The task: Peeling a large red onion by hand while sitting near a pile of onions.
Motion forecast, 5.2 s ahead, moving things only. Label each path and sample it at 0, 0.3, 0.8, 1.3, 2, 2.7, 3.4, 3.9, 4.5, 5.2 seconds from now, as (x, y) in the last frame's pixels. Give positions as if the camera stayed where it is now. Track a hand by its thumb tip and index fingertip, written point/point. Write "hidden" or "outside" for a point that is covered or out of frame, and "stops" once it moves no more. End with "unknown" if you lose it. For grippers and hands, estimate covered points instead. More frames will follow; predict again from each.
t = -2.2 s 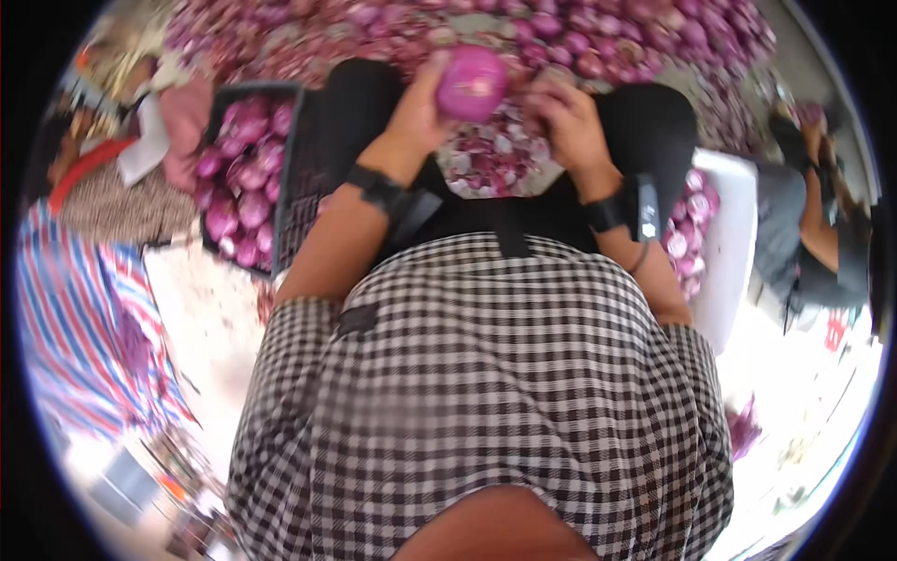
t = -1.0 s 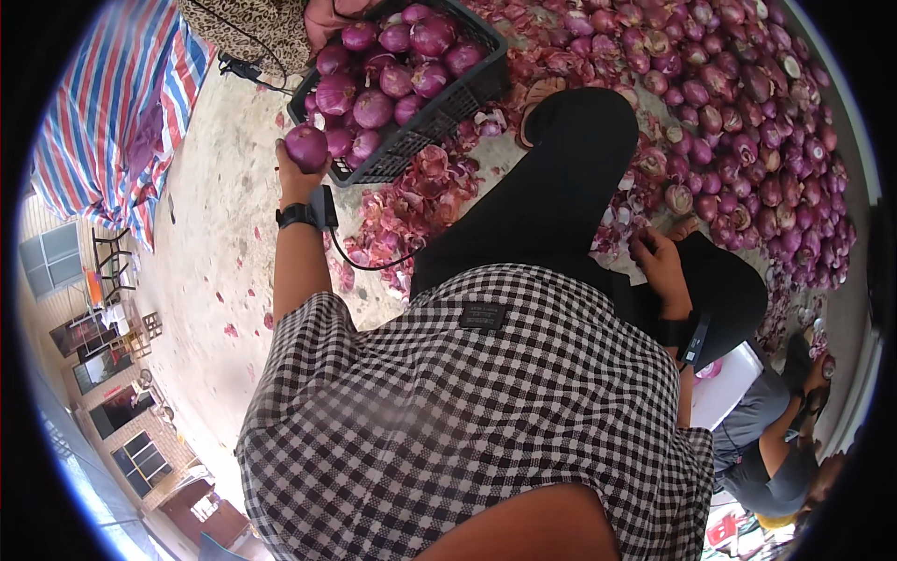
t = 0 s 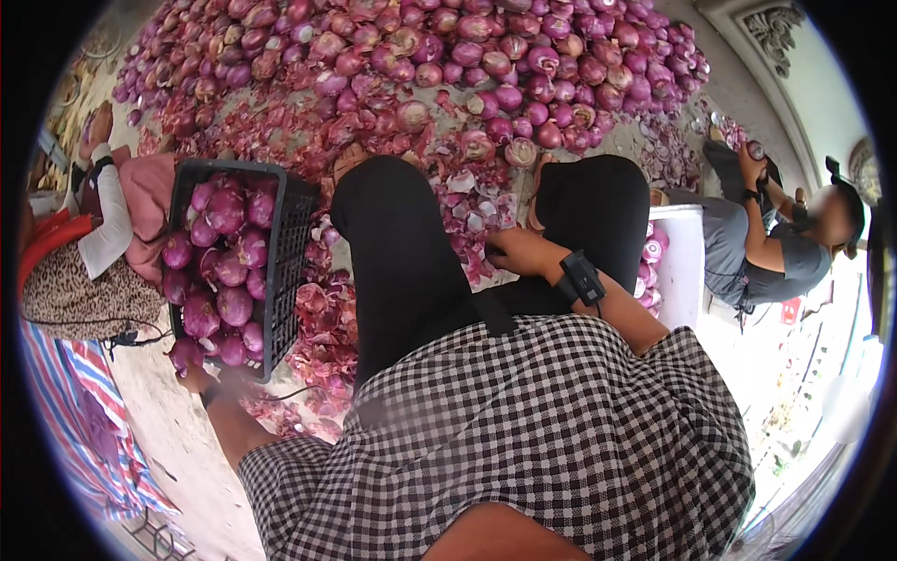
peeled purple onion: (186, 355) (168, 341) (179, 343) stops
large red onion with dry stem: (412, 115) (412, 115) (412, 115) (412, 115) (402, 124) (410, 125) (496, 75) (496, 88) (516, 100) (468, 52)
left hand: (185, 351)/(175, 368) (172, 346)/(159, 341) (138, 335)/(142, 320) outside (341, 69)/(346, 59) (355, 65)/(363, 58) (480, 48)/(484, 45) (482, 42)/(487, 53) (501, 68)/(507, 70) (488, 66)/(466, 17)
right hand: (492, 261)/(486, 248) (486, 262)/(479, 249) (487, 199)/(491, 213) outside (403, 127)/(411, 101) (407, 135)/(418, 103) (508, 74)/(527, 41) (511, 55)/(508, 56) (551, 49)/(541, 47) (518, 62)/(506, 49)

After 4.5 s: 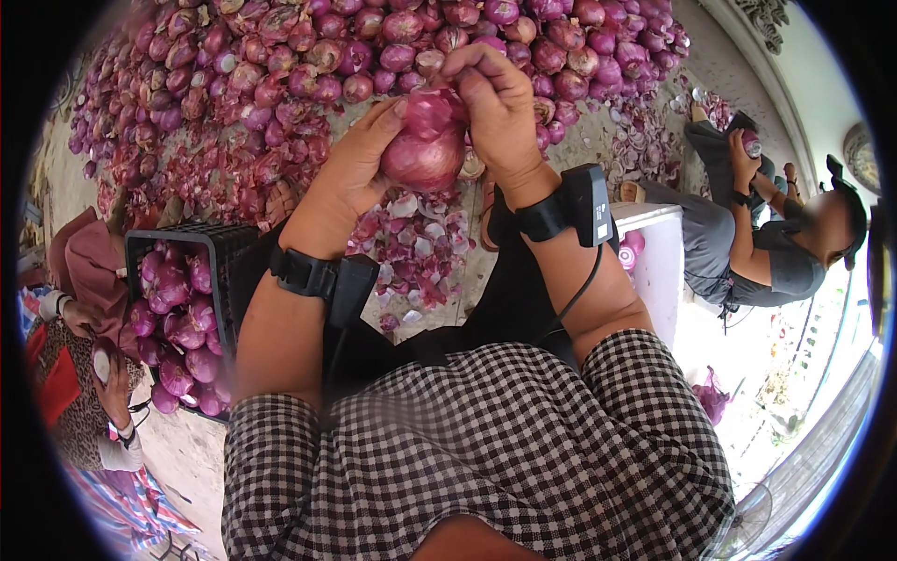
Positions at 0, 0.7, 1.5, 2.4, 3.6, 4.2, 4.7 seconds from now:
large red onion with dry stem: (423, 144) (354, 94) (360, 108) (350, 109) (403, 124) (402, 117) (402, 127)
left hand: (400, 105)/(417, 98) (383, 107)/(339, 52) (388, 112)/(341, 54) (316, 86)/(325, 63) (363, 96)/(362, 65) (422, 130)/(389, 75) (409, 125)/(391, 84)
right hand: (459, 70)/(443, 71) (416, 97)/(415, 69) (418, 98)/(403, 76) (423, 113)/(404, 86) (430, 67)/(413, 67) (439, 54)/(407, 69) (453, 52)/(408, 41)

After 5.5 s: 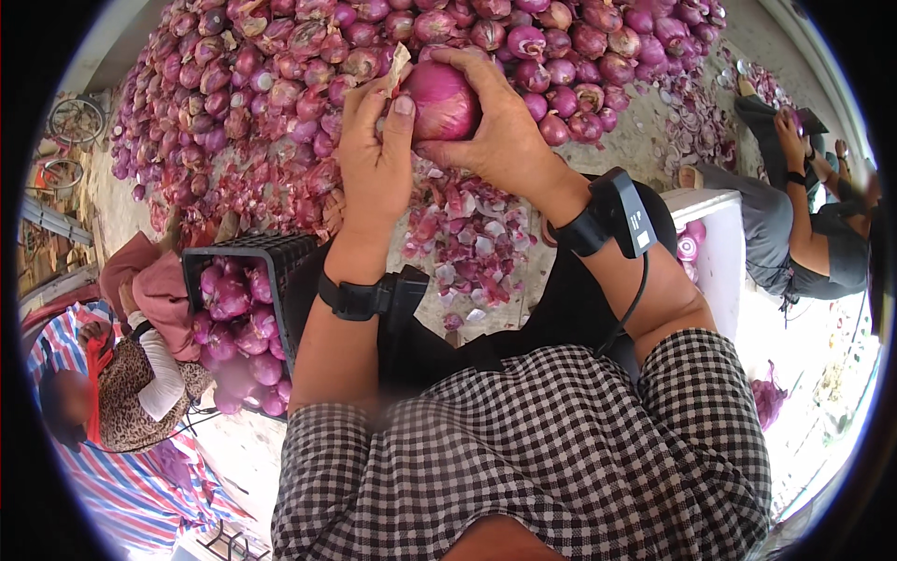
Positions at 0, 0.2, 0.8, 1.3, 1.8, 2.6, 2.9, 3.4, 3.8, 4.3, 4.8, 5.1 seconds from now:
large red onion with dry stem: (436, 102) (433, 106) (424, 105) (418, 118) (435, 132) (439, 132) (444, 131) (447, 149) (455, 183) (460, 225) (462, 225) (447, 236)
left hand: (405, 96)/(403, 71) (391, 95)/(404, 75) (359, 93)/(381, 87) (375, 87)/(397, 77) (406, 99)/(422, 84) (409, 105)/(408, 95) (408, 102)/(406, 93) (413, 114)/(412, 100) (427, 137)/(432, 129) (443, 185)/(463, 162) (444, 194)/(446, 184) (436, 133)/(434, 124)
right hand: (425, 147)/(439, 53) (423, 151)/(440, 56) (414, 153)/(438, 57) (410, 144)/(436, 61) (427, 138)/(425, 89) (426, 133)/(428, 86) (429, 134)/(429, 86) (445, 153)/(433, 104) (469, 181)/(430, 129) (492, 230)/(436, 187) (484, 230)/(429, 178) (463, 269)/(419, 222)

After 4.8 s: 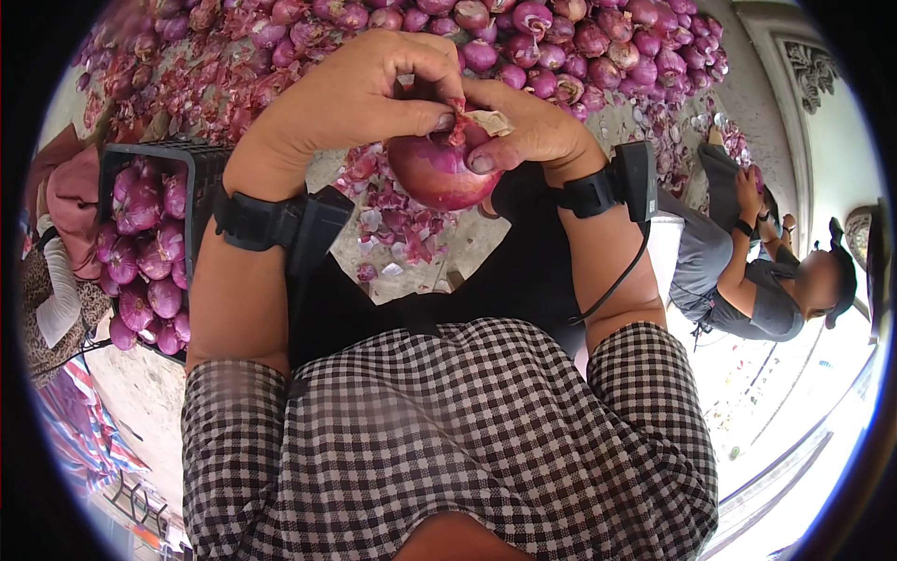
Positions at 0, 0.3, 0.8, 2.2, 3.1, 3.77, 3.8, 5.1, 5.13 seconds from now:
large red onion with dry stem: (444, 160) (420, 169) (456, 106) (457, 80) (449, 85) (452, 97) (454, 94) (400, 16) (407, 19)
left hand: (438, 120)/(444, 110) (449, 55)/(452, 46) (406, 27)/(394, 30) (434, 24)/(457, 37) (427, 25)/(451, 43) (431, 37)/(453, 53) (431, 37)/(453, 51) (428, 11)/outside (432, 14)/outside
right hand: (470, 172)/(417, 101) (428, 210)/(391, 146) (456, 142)/(448, 52) (487, 65)/(499, 46) (475, 65)/(475, 36) (478, 69)/(479, 53) (480, 68)/(481, 51) (484, 54)/(495, 42) (487, 52)/(500, 39)

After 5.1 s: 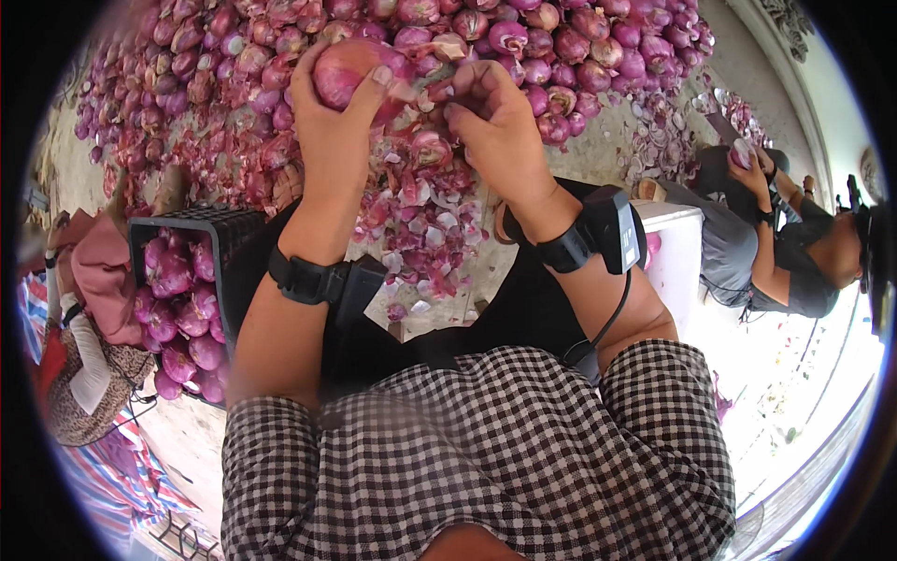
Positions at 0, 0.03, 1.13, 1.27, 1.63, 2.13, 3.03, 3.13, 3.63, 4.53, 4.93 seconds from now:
large red onion with dry stem: (360, 79) (367, 80) (387, 96) (381, 95) (376, 88) (396, 103) (383, 88) (384, 88) (381, 86) (397, 100) (400, 107)
left hand: (382, 70)/(328, 44) (386, 72)/(334, 45) (342, 64)/(362, 55) (336, 63)/(356, 53) (336, 69)/(354, 46) (381, 84)/(366, 62) (370, 82)/(357, 54) (374, 84)/(352, 53) (362, 82)/(350, 50) (352, 84)/(366, 81) (352, 77)/(375, 75)
right hand: (444, 98)/(452, 84) (446, 95)/(456, 78) (386, 234)/(391, 214) (399, 195)/(403, 177) (418, 92)/(417, 80) (424, 123)/(437, 53) (437, 106)/(434, 55) (424, 106)/(435, 58) (442, 97)/(454, 79) (429, 109)/(436, 56) (422, 122)/(427, 56)

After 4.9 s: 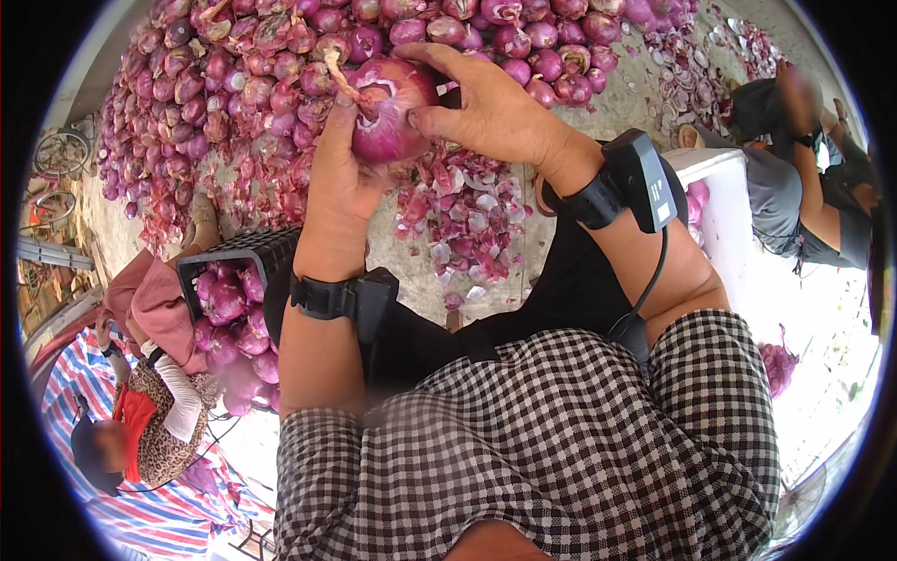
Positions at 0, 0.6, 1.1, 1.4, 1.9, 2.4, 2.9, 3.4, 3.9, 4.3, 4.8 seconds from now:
large red onion with dry stem: (391, 109) (377, 114) (381, 117) (381, 116) (371, 109) (377, 104) (379, 111) (383, 117) (387, 134) (393, 139) (387, 131)
left hand: (335, 93)/(363, 83) (351, 88)/(353, 81) (365, 87)/(364, 81) (338, 84)/(376, 82) (332, 85)/(352, 77) (358, 92)/(344, 80) (350, 104)/(346, 80) (338, 93)/(353, 76) (377, 108)/(381, 88) (364, 104)/(378, 86) (353, 99)/(366, 82)
right hand: (412, 120)/(401, 53) (411, 118)/(407, 78) (416, 122)/(409, 100) (410, 141)/(406, 128) (416, 119)/(412, 95) (401, 121)/(410, 59) (407, 108)/(416, 62) (411, 104)/(406, 66) (425, 139)/(418, 96) (430, 113)/(419, 89) (422, 106)/(427, 82)

